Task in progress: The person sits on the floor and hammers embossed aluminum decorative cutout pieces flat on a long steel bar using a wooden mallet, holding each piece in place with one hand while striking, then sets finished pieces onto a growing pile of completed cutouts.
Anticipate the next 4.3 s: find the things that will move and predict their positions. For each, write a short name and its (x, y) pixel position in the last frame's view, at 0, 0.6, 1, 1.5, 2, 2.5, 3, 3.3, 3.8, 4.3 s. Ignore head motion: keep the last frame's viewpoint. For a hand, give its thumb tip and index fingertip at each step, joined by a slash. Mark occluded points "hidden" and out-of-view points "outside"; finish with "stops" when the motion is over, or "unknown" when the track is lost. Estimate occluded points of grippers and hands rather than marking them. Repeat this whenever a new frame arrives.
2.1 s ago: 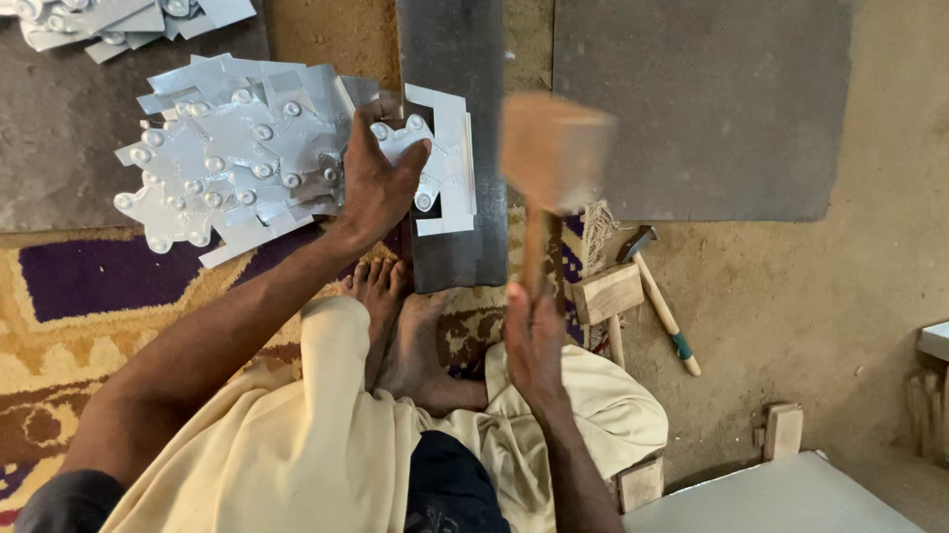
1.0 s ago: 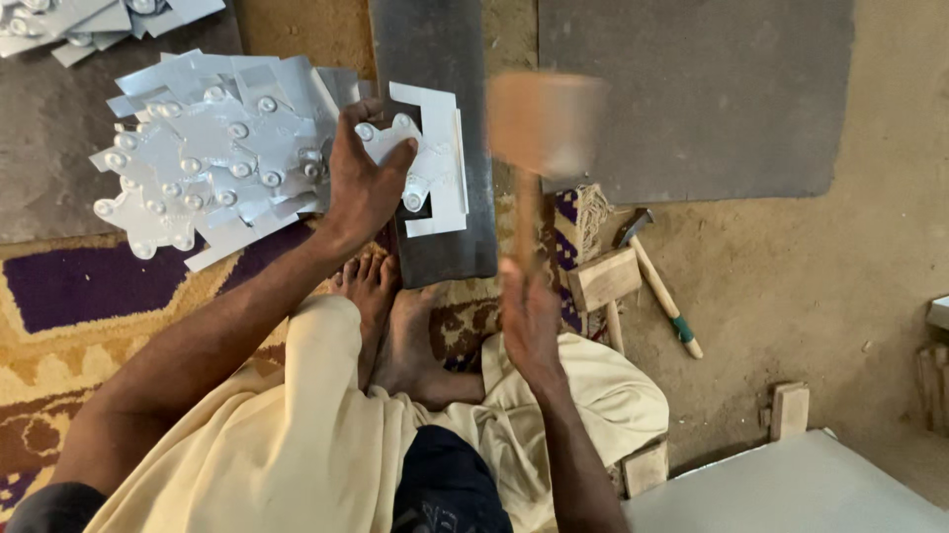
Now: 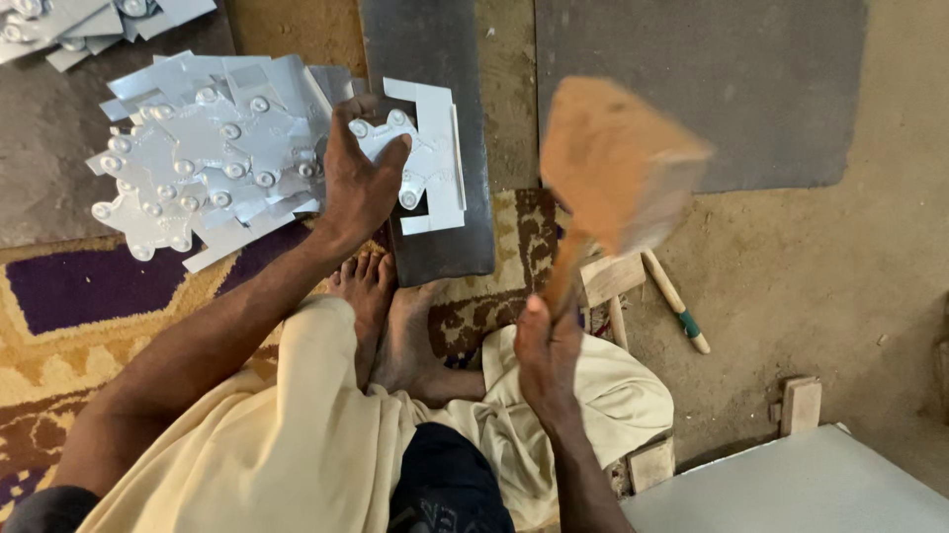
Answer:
wooden mallet: (615, 175) (566, 187) (615, 172) (490, 118) (577, 120) (503, 180) (561, 202) (605, 185) (651, 158) (684, 94)
embossed aluminum cutout: (423, 155) (425, 161) (427, 155) (423, 160) (430, 160) (434, 160) (430, 159) (432, 162) (445, 155) (440, 157)
left hand: (404, 140)/(375, 105) (405, 141)/(377, 109) (404, 136)/(375, 100) (404, 139)/(376, 107) (406, 143)/(379, 113) (400, 140)/(369, 104) (394, 128)/(353, 99) (405, 156)/(368, 133) (415, 151)/(384, 130) (422, 153)/(374, 127)
right hand: (535, 296)/(527, 319) (528, 320)/(520, 322) (538, 301)/(527, 307) (494, 257)/(494, 279) (532, 271)/(519, 280) (506, 307)/(504, 308) (521, 307)/(510, 316) (558, 318)/(537, 336) (564, 299)/(541, 317) (552, 255)/(537, 276)

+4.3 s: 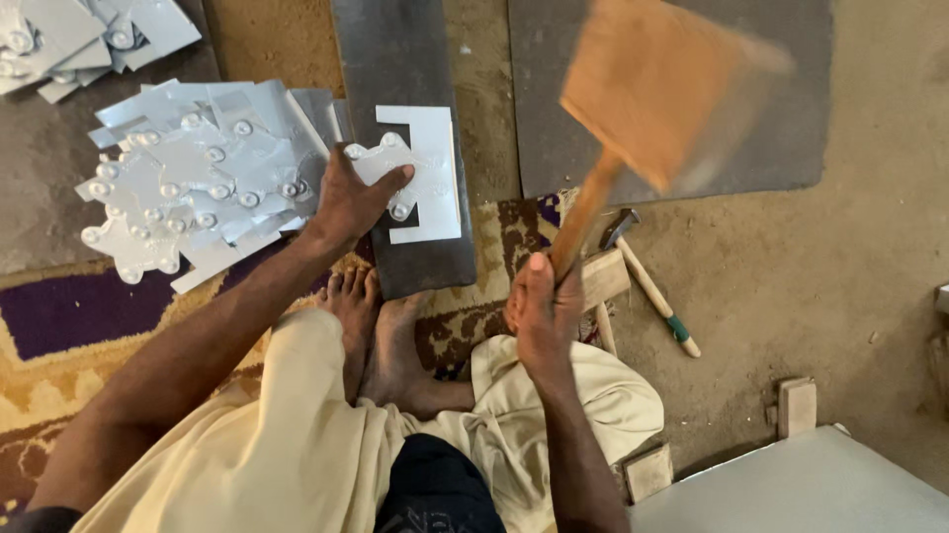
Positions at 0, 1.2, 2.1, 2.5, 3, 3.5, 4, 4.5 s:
wooden mallet: (655, 104) (492, 216) (494, 214) (505, 209) (540, 112) (487, 164) (591, 170) (509, 144)
embossed aluminum cutout: (418, 172) (271, 129) (61, 44) stops
embossed aluminum cutout: hidden hidden (273, 104) (397, 159) (405, 157) (407, 154) (409, 163) (410, 166)
left hand: (408, 169)/(362, 146) (267, 113)/(258, 75) (223, 109)/(209, 96) (362, 154)/(342, 151) (389, 148)/(353, 121) (389, 143)/(356, 113) (390, 154)/(365, 121) (391, 159)/(363, 127)
right hand: (537, 264)/(524, 285) (487, 319)/(486, 333) (486, 317)/(484, 319) (491, 317)/(490, 338) (501, 250)/(497, 278) (497, 295)/(494, 301) (524, 305)/(516, 315) (495, 283)/(490, 293)

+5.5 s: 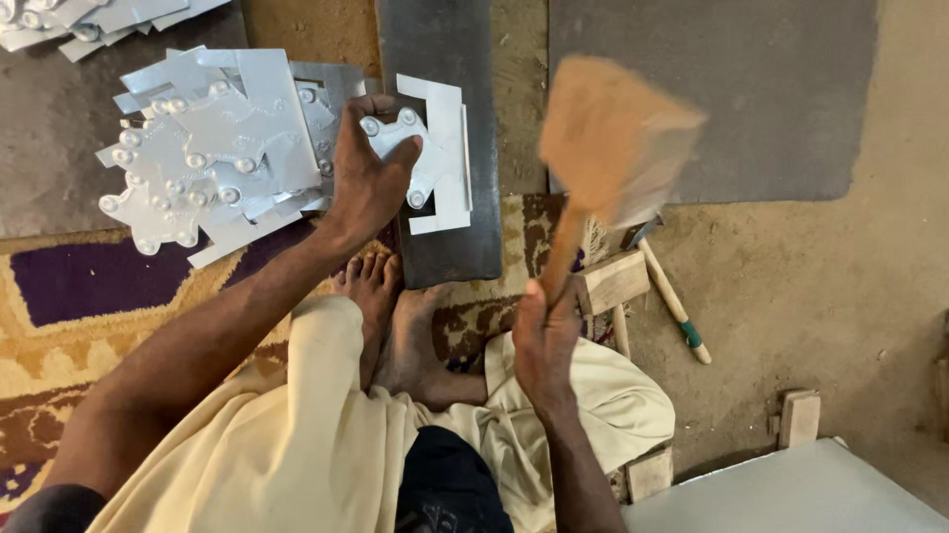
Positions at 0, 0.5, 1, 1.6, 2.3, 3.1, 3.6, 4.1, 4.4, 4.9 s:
wooden mallet: (614, 148) (507, 191) (599, 176) (517, 104) (565, 159) (554, 203) (724, 219) (678, 173) (740, 112) (552, 145)
left hand: (415, 144)/(390, 108) (410, 140)/(381, 104) (414, 142)/(390, 104) (412, 141)/(384, 108) (413, 144)/(387, 109) (416, 137)/(384, 99) (418, 150)/(380, 124) (429, 154)/(406, 132) (428, 155)/(383, 122) (427, 152)/(388, 127)
right hand: (535, 283)/(535, 292) (507, 321)/(503, 334) (534, 307)/(527, 315) (509, 259)/(507, 279) (528, 299)/(523, 291) (520, 312)/(514, 326) (595, 337)/(571, 342) (556, 270)/(529, 291) (594, 268)/(566, 282) (522, 281)/(516, 295)

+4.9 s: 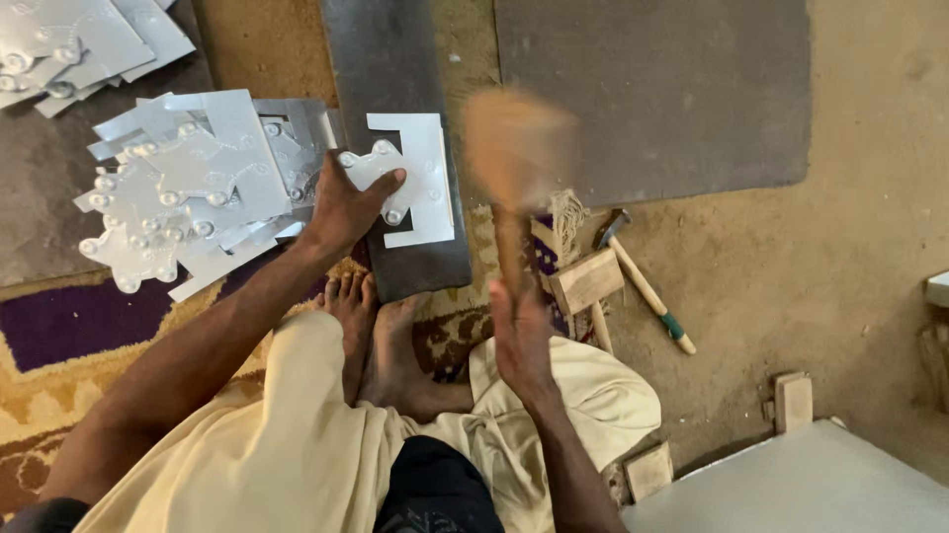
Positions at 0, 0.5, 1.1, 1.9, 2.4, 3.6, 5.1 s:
wooden mallet: (516, 155) (485, 216) (496, 220) (495, 221) (508, 218) (571, 175) (461, 135)
embossed aluminum cutout: (411, 178) (397, 179) (44, 57) stops
embossed aluminum cutout: (222, 160) (222, 160) (222, 160) (247, 116) (380, 168) (389, 164) (395, 169)
left hand: (399, 174)/(361, 153) (390, 167)/(345, 139) (246, 189)/(185, 84) (214, 117)/(197, 101) (369, 159)/(341, 149) (378, 151)/(346, 128) (383, 154)/(350, 133)
right hand: (501, 288)/(498, 302) (484, 322)/(487, 336) (485, 321)/(477, 324) (480, 320)/(478, 330) (485, 319)/(483, 337) (514, 302)/(508, 327) (481, 271)/(486, 293)

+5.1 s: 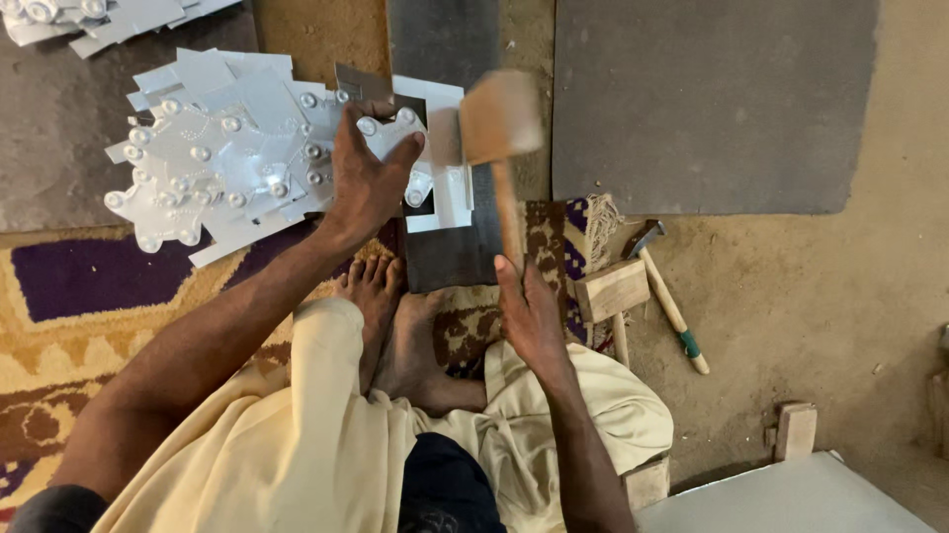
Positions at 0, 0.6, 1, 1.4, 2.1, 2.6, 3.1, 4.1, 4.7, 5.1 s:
wooden mallet: (500, 126) (622, 195) (591, 193) (505, 143) (497, 123) (633, 169) (512, 188) (581, 195) (669, 165) (655, 82)
embossed aluminum cutout: (432, 154) (429, 154) (431, 154) (433, 152) (432, 155) (434, 154) (435, 156) (433, 168) (446, 169) (451, 172)
left hand: (418, 136)/(385, 110) (413, 137)/(381, 108) (414, 139)/(380, 108) (415, 138)/(387, 109) (415, 136)/(385, 107) (411, 142)/(383, 114) (409, 141)/(381, 115) (416, 156)/(381, 131) (426, 155)/(388, 131) (441, 156)/(384, 130)
right hand: (504, 268)/(504, 290) (537, 319)/(530, 340) (526, 308)/(524, 345) (502, 287)/(505, 299) (502, 270)/(508, 301) (548, 304)/(533, 326) (504, 323)/(499, 330) (546, 313)/(526, 331) (567, 305)/(539, 318) (572, 248)/(540, 266)

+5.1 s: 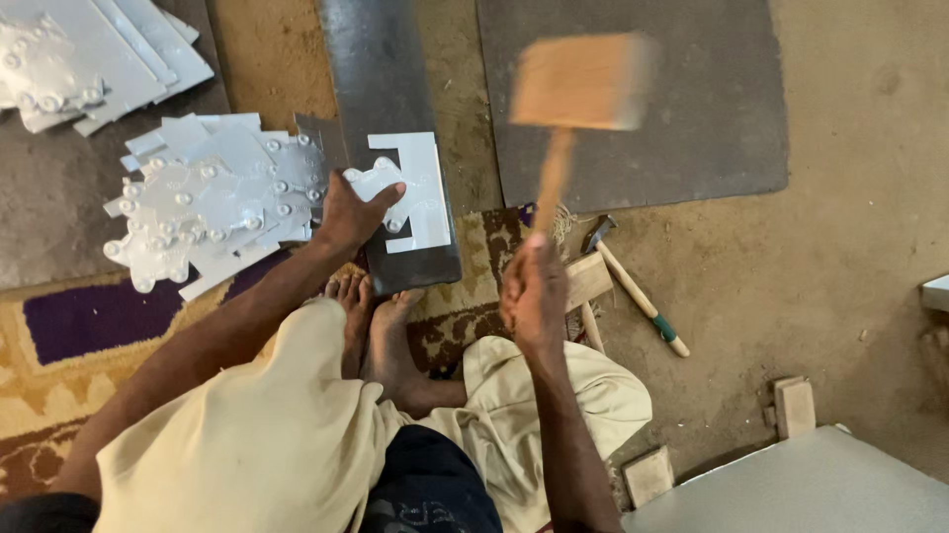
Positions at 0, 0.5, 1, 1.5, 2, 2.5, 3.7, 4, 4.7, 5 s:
wooden mallet: (578, 92) (616, 114) (444, 204) (490, 259) (504, 255) (513, 262) (509, 207) (539, 137) (545, 213) (550, 197)
embossed aluminum cutout: (411, 191) (411, 190) (393, 186) (279, 123) (110, 31) (110, 31) (110, 31) hidden hidden hidden
left hand: (406, 183)/(355, 168) (410, 177)/(360, 164) (396, 185)/(344, 161) (434, 293)/(408, 242) (389, 245)/(361, 171) (305, 202)/(275, 115) (375, 171)/(347, 163) (381, 173)/(350, 159) (374, 177)/(343, 153) (376, 187)/(347, 163)
right hand: (533, 247)/(509, 270) (532, 258)/(521, 283) (472, 314)/(455, 301) (452, 317)/(453, 339) (477, 319)/(463, 331) (478, 323)/(477, 341) (505, 305)/(501, 334) (495, 263)/(490, 294) (500, 325)/(499, 320) (504, 315)/(498, 307)

